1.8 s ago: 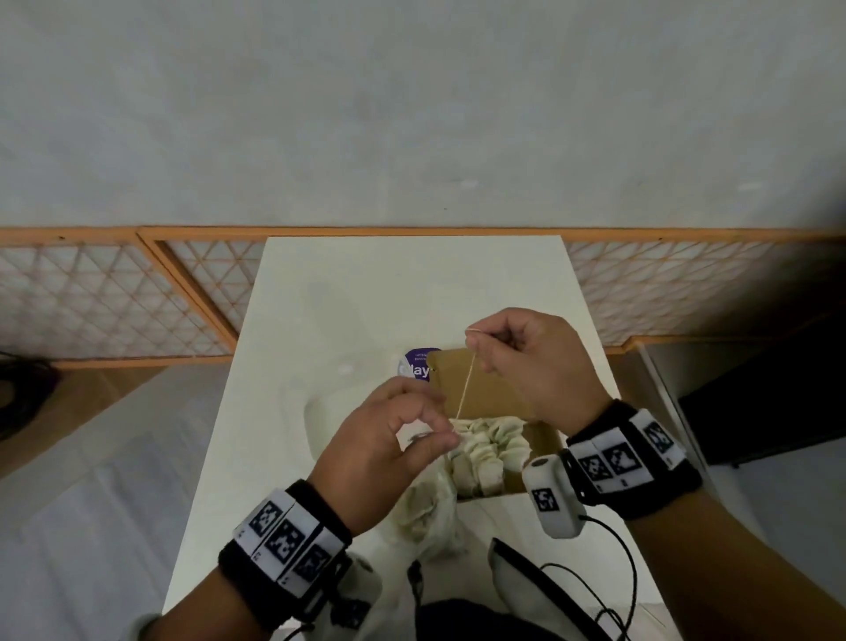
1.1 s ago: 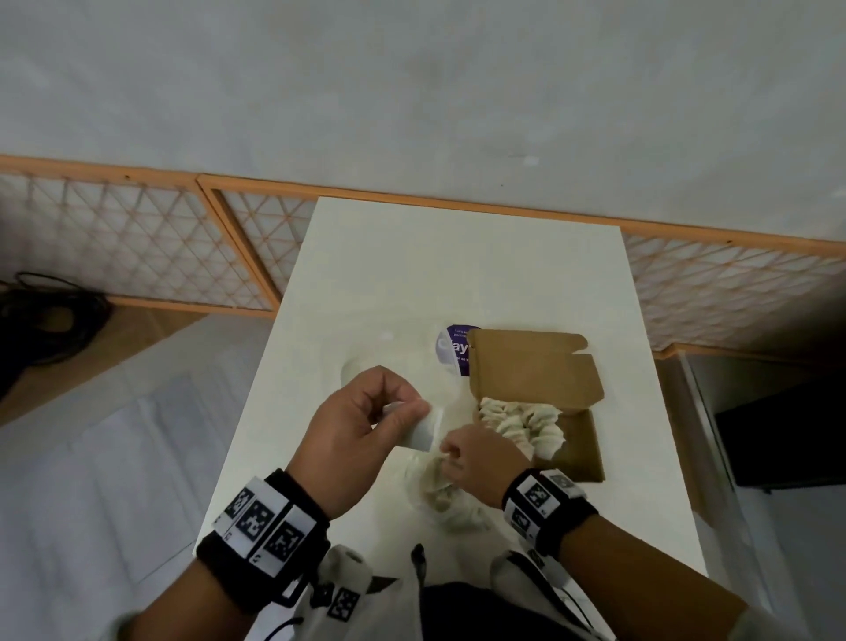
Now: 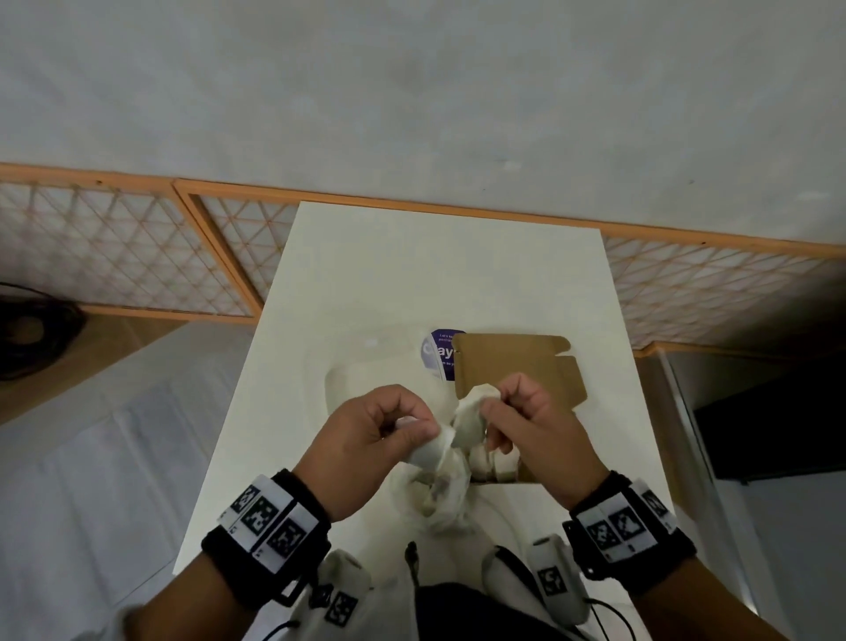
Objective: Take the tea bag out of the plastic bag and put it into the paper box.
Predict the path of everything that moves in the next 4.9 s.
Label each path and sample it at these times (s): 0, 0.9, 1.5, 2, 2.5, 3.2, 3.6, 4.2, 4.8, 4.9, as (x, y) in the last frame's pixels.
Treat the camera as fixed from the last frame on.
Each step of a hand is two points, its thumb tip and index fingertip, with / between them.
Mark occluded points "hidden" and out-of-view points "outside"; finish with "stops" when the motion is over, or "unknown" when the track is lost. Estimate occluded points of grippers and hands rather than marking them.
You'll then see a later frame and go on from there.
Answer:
white tea bag: (430, 447) (448, 427) (455, 440) (454, 429) (443, 431) (458, 444) (434, 412) (466, 428) (462, 404) (460, 396)
white tea bag: (472, 412) (476, 406) (479, 407) (508, 411) (496, 405) (486, 417) (478, 421) (474, 386) hidden hidden
left hand: (431, 425)/(428, 430) (455, 406)/(453, 408) (466, 421)/(459, 418) (454, 416)/(447, 410) (478, 436)/(480, 438) (467, 419)/(474, 421) (442, 383)/(444, 387) (472, 410)/(474, 406) (471, 377)/(468, 373) (468, 370)/(464, 368)
right hand: (486, 405)/(492, 415) (493, 407)/(491, 424) (485, 412)/(496, 421) (528, 399)/(530, 412) (515, 406)/(521, 409) (511, 406)/(506, 390) (507, 416)/(503, 413) (490, 383)/(485, 378) (496, 375)/(480, 374) (487, 380)/(474, 373)

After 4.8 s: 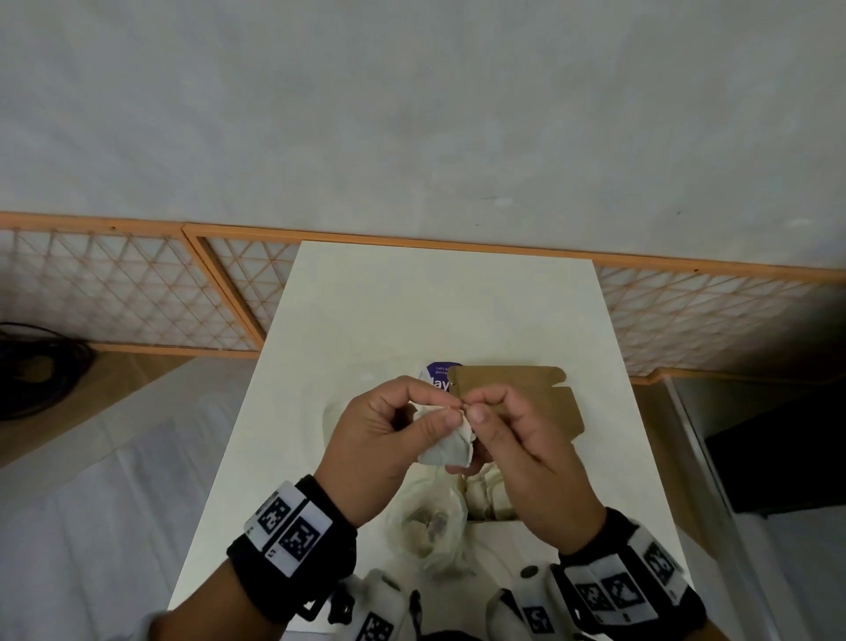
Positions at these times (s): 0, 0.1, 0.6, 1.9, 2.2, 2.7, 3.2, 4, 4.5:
white tea bag: (446, 441) (443, 434) (518, 430) (524, 491) stops
left hand: (452, 415)/(451, 411) (449, 408)/(446, 405) (437, 432)/(432, 421) (394, 521)/(393, 506) (421, 523)/(427, 513) (435, 517)/(431, 516) (412, 455)/(427, 480) (433, 467)/(431, 420) (434, 466)/(430, 477)
right hand: (476, 413)/(461, 412) (466, 417)/(454, 410) (517, 447)/(511, 430) (448, 541)/(434, 521) (442, 530)/(445, 536) (444, 535)/(448, 542) (446, 481)/(442, 467) (434, 462)/(436, 466) (460, 448)/(451, 442)

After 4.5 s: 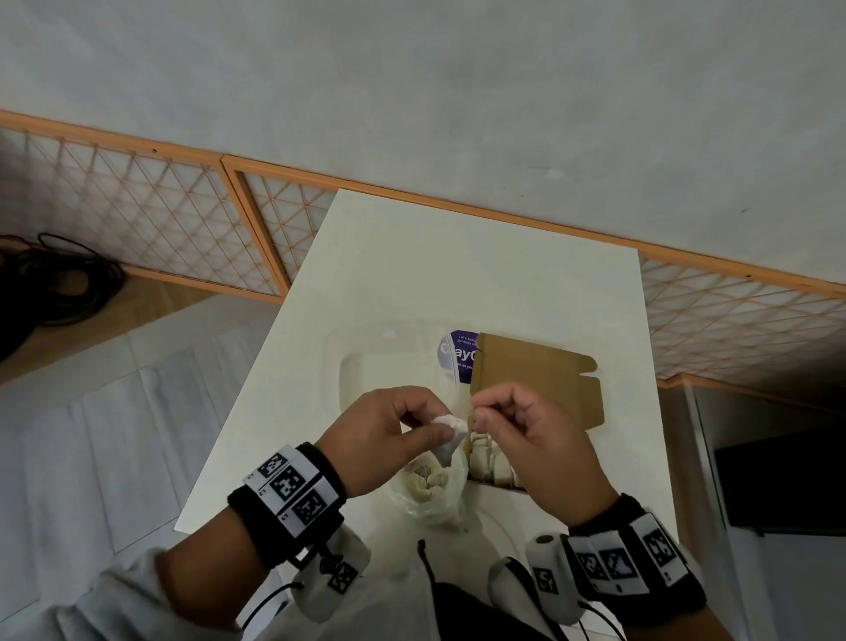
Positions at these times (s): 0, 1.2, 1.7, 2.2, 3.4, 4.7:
white tea bag: (449, 436) (364, 429) (362, 428) (414, 436) (536, 430) (597, 446)
left hand: (454, 428)/(449, 438) (366, 416)/(359, 420) (364, 420)/(372, 414) (426, 441)/(432, 449) (550, 443)/(579, 447) (609, 433)/(637, 439)
right hand: (482, 415)/(474, 408) (403, 470)/(419, 476) (432, 440)/(433, 447) (492, 395)/(493, 409) (687, 321)/(668, 329) (776, 296)/(756, 304)

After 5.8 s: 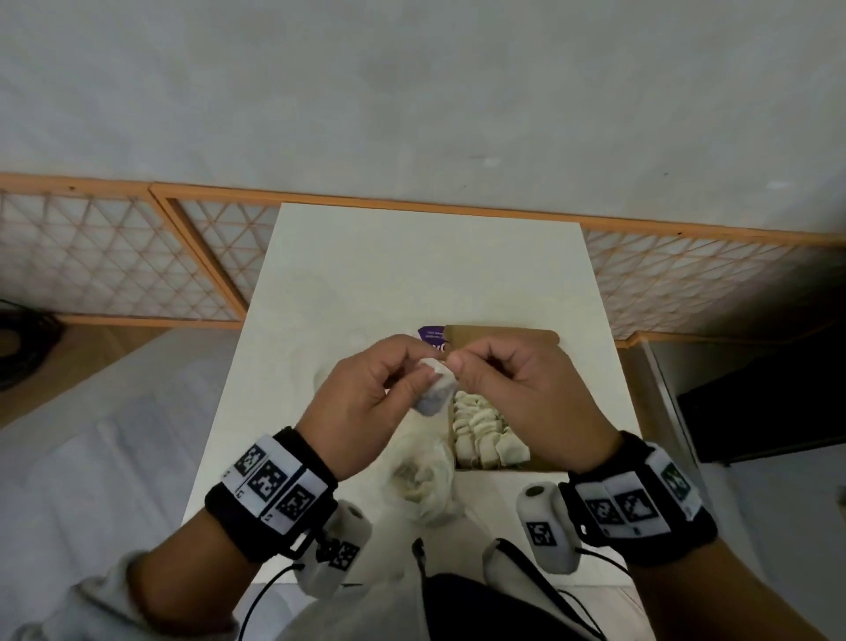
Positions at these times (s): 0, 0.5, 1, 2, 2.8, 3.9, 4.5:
white tea bag: (435, 386) (363, 424) (359, 440) (378, 438) (492, 464) (503, 423) (501, 361)
left hand: (429, 370)/(441, 362) (360, 410)/(362, 425) (351, 426)/(352, 442) (378, 423)/(379, 436) (497, 467)/(507, 465) (503, 401)/(515, 407) (494, 357)/(496, 340)
right hand: (458, 353)/(453, 372) (411, 464)/(406, 469) (411, 460)/(410, 467) (456, 424)/(453, 431) (559, 365)/(555, 365) (528, 371)/(508, 387) (505, 375)/(493, 357)

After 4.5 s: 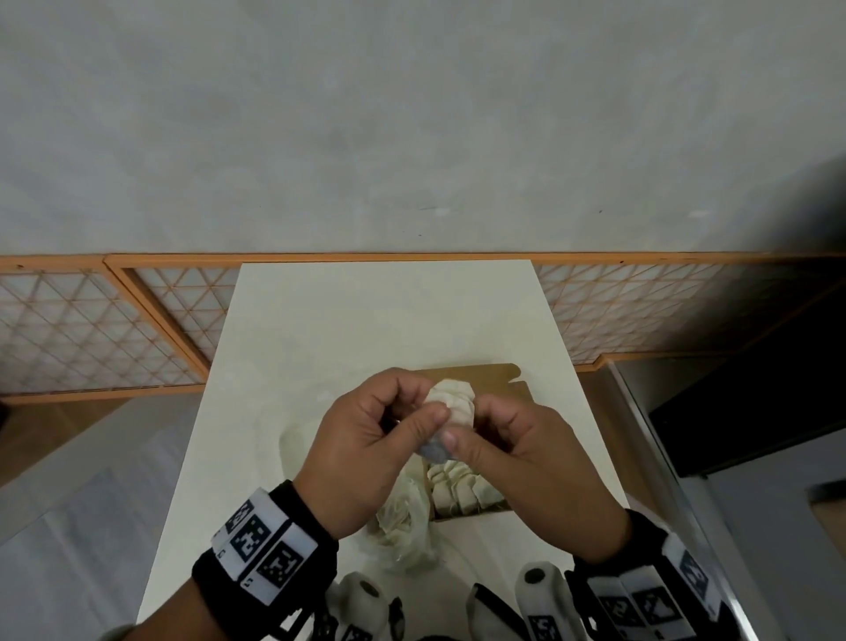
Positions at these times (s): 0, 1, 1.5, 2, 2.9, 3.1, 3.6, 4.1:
white tea bag: (449, 411) (540, 439) (530, 451) (555, 459) (517, 434) (514, 442) stops
left hand: (438, 410)/(439, 393) (392, 472)/(395, 473) (371, 526)/(370, 525) (378, 532)/(376, 533) (370, 545)/(368, 548) (373, 538)/(372, 539) (377, 546)/(383, 535) (367, 554)/(364, 548)
right hand: (450, 427)/(438, 410) (538, 438)/(539, 445) (530, 452)/(528, 450) (551, 458)/(552, 462) (515, 432)/(532, 431) (500, 437)/(510, 437) (407, 507)/(402, 508) (400, 493)/(400, 500)

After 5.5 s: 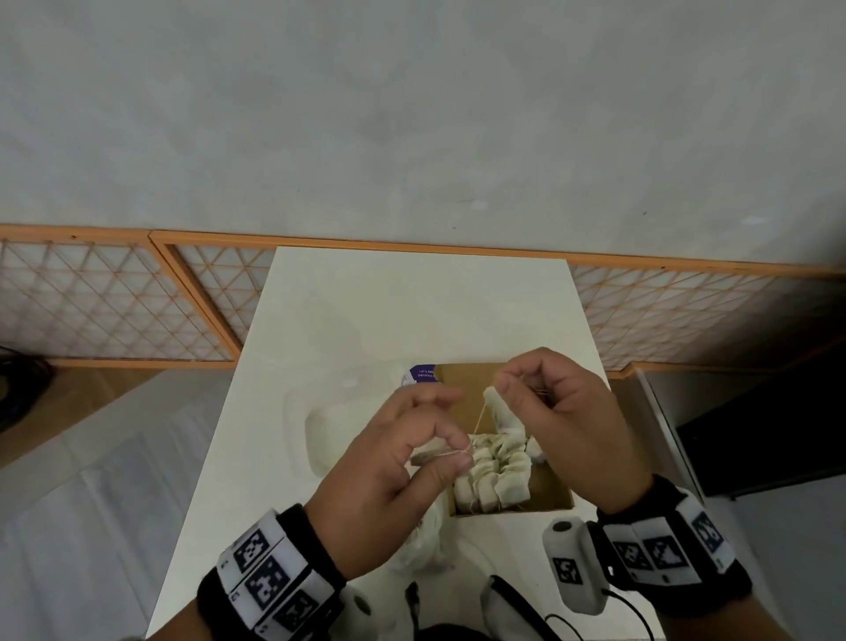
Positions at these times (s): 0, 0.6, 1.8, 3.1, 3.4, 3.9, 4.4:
white tea bag: (500, 412) (435, 399) (489, 467) (449, 428) (453, 412) (526, 422) (545, 475)
left hand: (462, 456)/(464, 458) (453, 404)/(450, 367) (488, 476)/(470, 474) (459, 420)/(458, 399) (460, 415)/(453, 410) (461, 440)/(454, 424) (401, 515)/(396, 513)
right hand: (504, 382)/(504, 391) (461, 418)/(462, 430) (526, 381)/(508, 391) (478, 421)/(472, 428) (470, 439)/(469, 392) (523, 424)/(519, 434) (552, 469)/(552, 478)

